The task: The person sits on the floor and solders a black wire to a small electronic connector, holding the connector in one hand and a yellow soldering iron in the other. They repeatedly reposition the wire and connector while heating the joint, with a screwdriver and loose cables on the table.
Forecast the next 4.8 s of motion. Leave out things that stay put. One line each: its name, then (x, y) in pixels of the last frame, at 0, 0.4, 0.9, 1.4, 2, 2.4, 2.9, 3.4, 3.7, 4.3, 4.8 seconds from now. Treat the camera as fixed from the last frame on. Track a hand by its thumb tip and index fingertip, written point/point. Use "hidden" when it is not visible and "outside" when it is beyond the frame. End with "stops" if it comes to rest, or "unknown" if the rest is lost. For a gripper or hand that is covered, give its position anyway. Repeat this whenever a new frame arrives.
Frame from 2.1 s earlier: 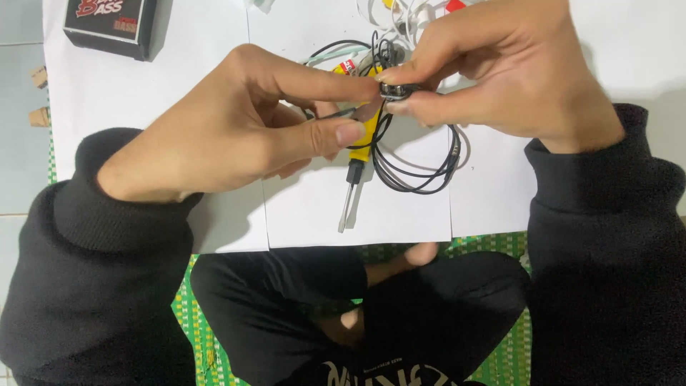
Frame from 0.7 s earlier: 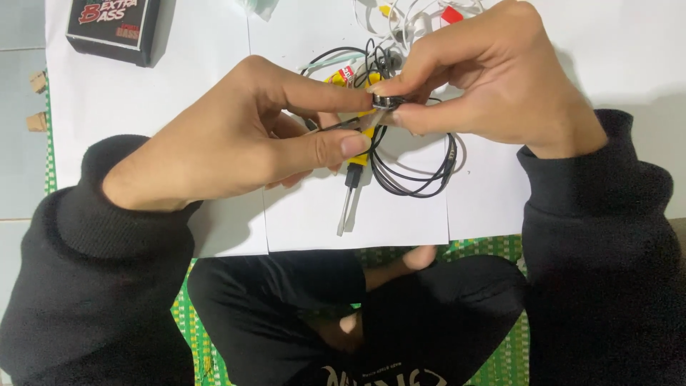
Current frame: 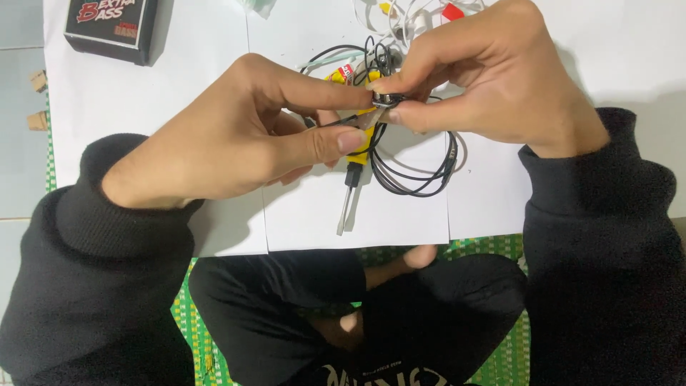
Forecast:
yellow-handled utility knife: (334, 123) (335, 122) (334, 123) (337, 129) (338, 122) (339, 106) (339, 99) (337, 95) (341, 97) (341, 97) (339, 105)
black wired earphone: (389, 99) (395, 99) (397, 104) (392, 101) (387, 94) (393, 62) (393, 51) (394, 57) (399, 56) (402, 57) (395, 68)
left hand: (355, 154)/(380, 117) (349, 149)/(376, 120) (347, 149)/(380, 117) (357, 159)/(384, 110) (351, 149)/(374, 110) (347, 128)/(384, 80) (349, 123)/(376, 47) (348, 123)/(382, 66) (351, 125)/(387, 63) (344, 128)/(383, 66) (345, 133)/(380, 87)
right hand: (395, 111)/(390, 86) (400, 114)/(399, 88) (410, 125)/(408, 92) (404, 118)/(397, 88) (403, 111)/(386, 79) (401, 83)/(385, 43) (399, 71)/(384, 25) (396, 79)/(381, 35) (401, 76)/(387, 37) (401, 76)/(388, 39) (396, 86)/(380, 51)

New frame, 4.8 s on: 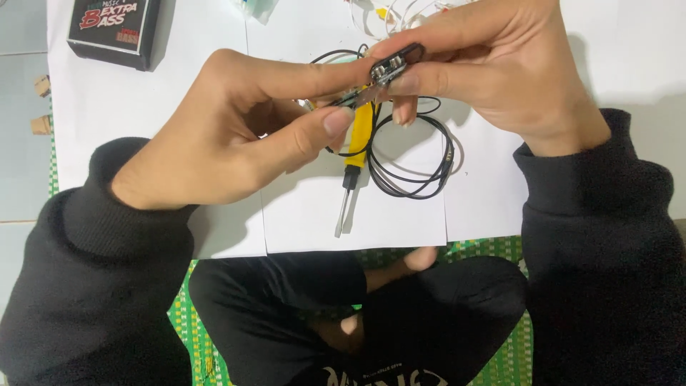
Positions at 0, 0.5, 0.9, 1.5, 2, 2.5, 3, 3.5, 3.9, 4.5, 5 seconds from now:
yellow-handled utility knife: (336, 103) (334, 102) (330, 96) (327, 93) (324, 94) (327, 99) stops
black wired earphone: (393, 64) (388, 67) (384, 55) (372, 56) (368, 61) (373, 68) (383, 61) (389, 62) (387, 63) (382, 67) (379, 65)
left hand: (341, 131)/(377, 84) (344, 126)/(375, 82) (349, 121)/(370, 70) (350, 115)/(363, 69) (344, 116)/(367, 70) (343, 124)/(361, 81) (337, 126)/(370, 84) (342, 126)/(369, 85) (345, 125)/(371, 86) (343, 130)/(364, 88) (348, 126)/(367, 80)
right hand: (395, 83)/(378, 48) (393, 86)/(375, 51) (394, 71)/(369, 39) (385, 74)/(364, 39) (384, 75)/(359, 43) (384, 90)/(367, 53) (388, 82)/(376, 45) (392, 83)/(376, 51) (388, 82)/(375, 47) (388, 89)/(374, 52) (391, 84)/(372, 50)

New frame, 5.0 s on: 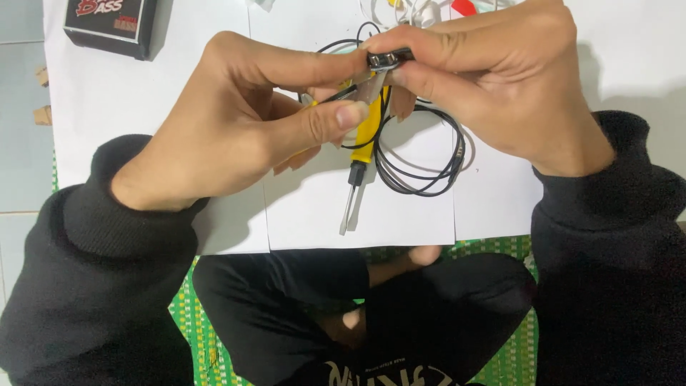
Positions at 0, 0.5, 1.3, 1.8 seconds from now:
black wired earphone: (387, 59) (385, 56) (406, 66) (413, 67)
left hand: (354, 123)/(375, 76) (350, 120)/(372, 71) (346, 137)/(377, 90) (350, 138)/(382, 91)
right hand: (399, 79)/(381, 43) (395, 75)/(379, 38) (411, 87)/(391, 52) (418, 89)/(403, 52)

